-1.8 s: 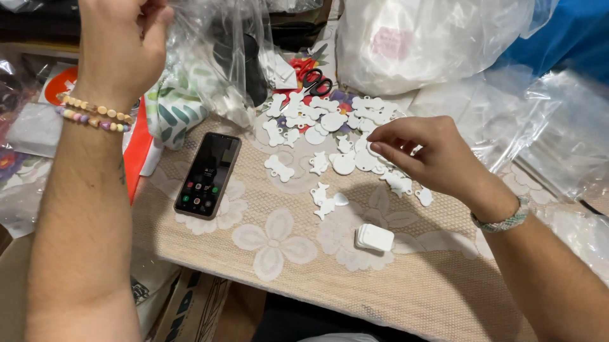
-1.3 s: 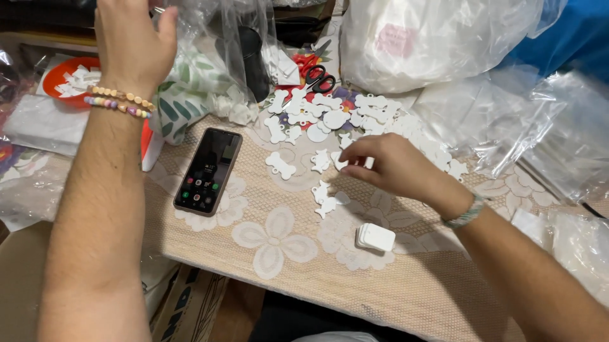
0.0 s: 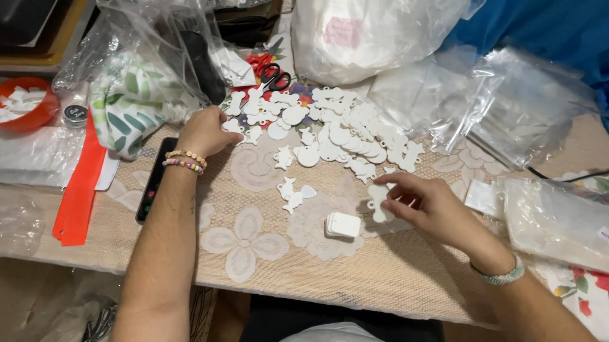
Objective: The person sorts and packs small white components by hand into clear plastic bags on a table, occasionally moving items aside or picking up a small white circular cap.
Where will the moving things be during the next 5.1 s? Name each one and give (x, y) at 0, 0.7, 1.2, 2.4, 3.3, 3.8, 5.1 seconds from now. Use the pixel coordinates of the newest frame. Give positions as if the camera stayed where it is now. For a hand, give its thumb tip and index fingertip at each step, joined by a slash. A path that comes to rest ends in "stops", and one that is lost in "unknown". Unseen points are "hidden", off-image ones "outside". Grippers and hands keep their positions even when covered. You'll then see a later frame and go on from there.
white bone-shaped tag: (380, 203) (383, 227) (383, 227) (383, 227) (383, 227) hidden hidden
white bone-shaped tag: (233, 128) (241, 126) (400, 199) (389, 218) (389, 218) hidden hidden
white bone-shaped tag: hidden hidden (428, 151) (411, 152) (409, 159) (390, 221) (382, 212)
white bone-shaped tag: hidden hidden hidden hidden hidden (416, 155) (390, 224)
left hand: (239, 139)/(225, 122) (247, 131)/(246, 133) (394, 208)/(402, 194) (262, 110)/(263, 119) (277, 121)/(277, 126) (282, 125)/(280, 128) (284, 128)/(283, 132)
right hand: (383, 208)/(374, 183) (402, 203)/(403, 182) (402, 202)/(402, 197) (415, 159)/(417, 148) (410, 168)/(411, 146) (384, 228)/(385, 202) (378, 248)/(392, 226)

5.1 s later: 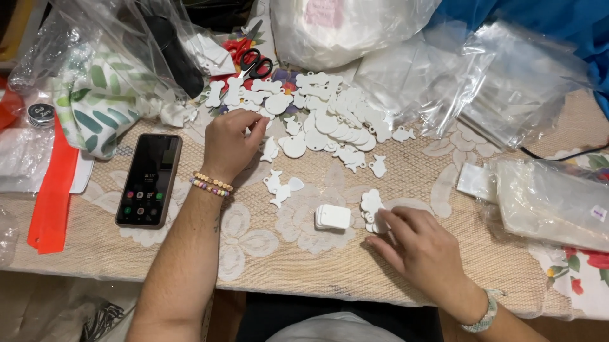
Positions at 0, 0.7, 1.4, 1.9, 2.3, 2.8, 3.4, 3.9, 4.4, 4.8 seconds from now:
white teardrop-shaped piece: (295, 183) (295, 183) (293, 187) (332, 155) (406, 180) (399, 173) (399, 177) (400, 180) (400, 180) hidden
white fish-shaped tag: (270, 149) (270, 149) (270, 149) (270, 149) (270, 149) (270, 147) (280, 163) (275, 158) (271, 163) (266, 171)
white fish-shaped tag: hidden hidden (274, 182) (263, 149) (264, 145) (266, 141) (272, 148) (271, 153) (270, 161) (266, 170)
left hand: (265, 120)/(264, 125) (267, 126)/(266, 133) (279, 205)/(275, 175) (261, 157)/(255, 156) (254, 129)/(244, 132) (271, 155)/(261, 141) (272, 163)/(273, 140) (276, 168)/(275, 148) (273, 176)/(275, 161) (268, 191)/(266, 170)
right hand: (368, 242)/(381, 218) (374, 200)/(394, 161) (297, 193)/(293, 181) (330, 167)/(327, 159) (410, 179)/(404, 168) (397, 171)/(401, 162) (390, 172)/(386, 165) (401, 168)/(399, 163) (398, 173)/(397, 165) (398, 174)/(398, 165)

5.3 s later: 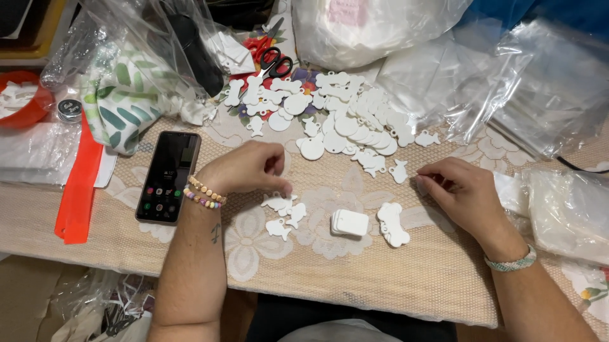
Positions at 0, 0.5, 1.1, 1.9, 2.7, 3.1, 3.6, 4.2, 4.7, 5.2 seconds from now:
white round tag: (312, 148) (315, 149) (300, 147) (315, 148) (326, 187) (327, 187) hidden hidden hidden hidden
white round tag: (334, 143) (334, 143) (333, 149) (331, 157) (326, 185) stops
white fish-shaped tag: (311, 127) (311, 127) (311, 127) (311, 127) (311, 127) (307, 149) (305, 149) (283, 201) (281, 202) hidden
white fish-shaped tag: (370, 161) (370, 161) (370, 161) (370, 161) (370, 161) (370, 161) (361, 159) (379, 166) (370, 166) (261, 215)
left hand: (289, 193)/(274, 176) (321, 168)/(310, 143) (302, 141)/(292, 141) (311, 151)/(312, 138) (289, 122)/(287, 122) (311, 153)/(308, 141) (309, 158)/(306, 138) (282, 201)/(286, 191) (285, 171)/(282, 167) (284, 160)/(281, 160)
right hand: (420, 181)/(419, 173) (416, 184)/(415, 175) (343, 157)/(322, 147) (328, 159)/(324, 146) (331, 184)/(329, 177) (367, 157)/(365, 147) (361, 175)/(362, 162) (380, 186)/(380, 164) (368, 185)/(365, 170) (269, 225)/(260, 211)

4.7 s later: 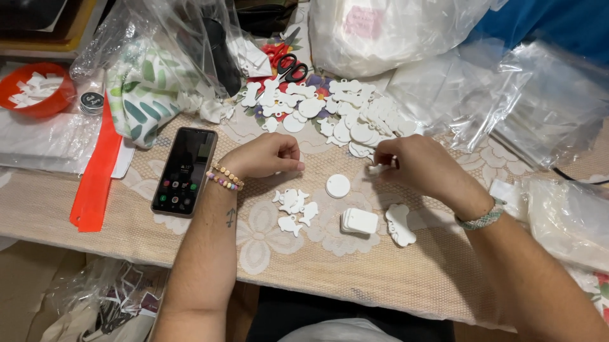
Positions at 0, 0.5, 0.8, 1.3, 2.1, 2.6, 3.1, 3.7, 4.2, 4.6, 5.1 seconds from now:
white fish-shaped tag: (380, 168) (273, 212) (271, 223) (271, 223) (271, 223) hidden hidden hidden hidden hidden hidden
white fish-shaped tag: (407, 178) (407, 178) (407, 178) (413, 174) (287, 197) hidden hidden hidden hidden hidden hidden
white round tag: (309, 107) (309, 107) (309, 107) (309, 107) (309, 107) (308, 107) (317, 102) (339, 185) stops
white fish-shaped tag: (271, 124) (271, 124) (271, 124) (271, 124) (271, 124) (271, 124) (271, 124) (271, 124) (269, 129) (304, 175) (302, 199)
left hand: (299, 170)/(296, 166) (298, 160)/(294, 160) (297, 158)/(293, 159) (300, 156)/(295, 158) (284, 129)/(283, 127) (269, 120)/(271, 108) (266, 116)/(268, 112) (244, 110)/(246, 109) (277, 139)/(266, 126) (306, 176)/(305, 176) (306, 184)/(305, 174)
right hand: (379, 185)/(376, 171) (283, 220)/(274, 206) (353, 167)/(346, 150) (409, 186)/(409, 166) (361, 143)/(360, 133) (313, 122)/(301, 107) (323, 101)/(317, 86) (344, 181)/(339, 166) (397, 150)/(398, 139) (451, 156)/(452, 151) (408, 164)/(408, 148)

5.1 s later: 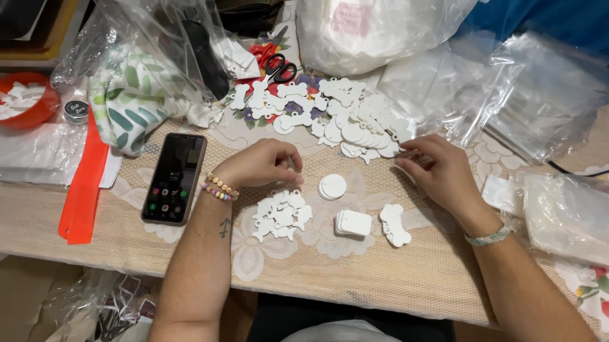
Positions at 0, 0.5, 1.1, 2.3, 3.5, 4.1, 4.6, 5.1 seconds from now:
stack of white round tags: (360, 135) (358, 131) (364, 122) (326, 187) (335, 151) (326, 160) stops
left hand: (297, 185)/(296, 175) (291, 156)/(291, 151) (294, 152)/(296, 147) (299, 157)/(290, 160) (328, 169)/(341, 136) (325, 170)/(333, 132) (328, 173)/(328, 125) (330, 169)/(327, 126)
right hand: (400, 161)/(399, 145) (380, 139)/(344, 132) (364, 136)/(354, 121) (338, 205)/(317, 184) (335, 168)/(317, 134) (320, 181)/(307, 137) (319, 177)/(311, 141) (321, 176)/(315, 144)

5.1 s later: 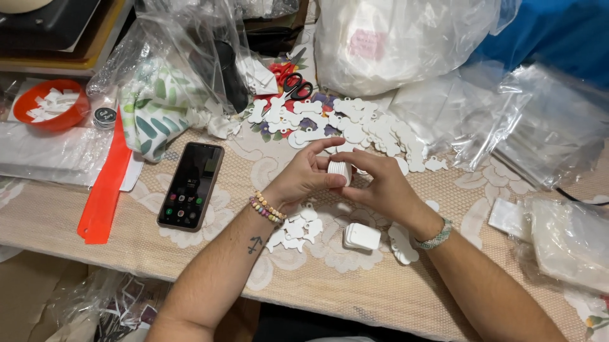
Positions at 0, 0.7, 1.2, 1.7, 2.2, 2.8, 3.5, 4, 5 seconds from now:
stack of white round tags: (340, 172) (338, 190) stops
white round tag: (397, 167) (397, 167) (398, 166) (400, 165) (397, 165) (395, 164) (339, 186) stops
white round tag: (364, 163) (364, 163) (364, 163) (364, 163) (364, 163) (364, 163) (363, 163) (363, 162) (351, 170)
left hand: (344, 185)/(342, 144) (327, 181)/(309, 186) (334, 190)/(313, 196) (318, 143)/(295, 164) (321, 148)/(298, 167) (319, 146)/(300, 165) (324, 195)/(328, 181) (322, 178)/(324, 172) (327, 195)/(327, 187)
right hand: (335, 191)/(332, 160) (352, 205)/(339, 191) (358, 188)/(349, 153) (403, 180)/(400, 160) (393, 180)/(401, 155) (389, 180)/(397, 155) (347, 202)/(336, 167) (369, 171)/(367, 149) (345, 184)/(343, 170)

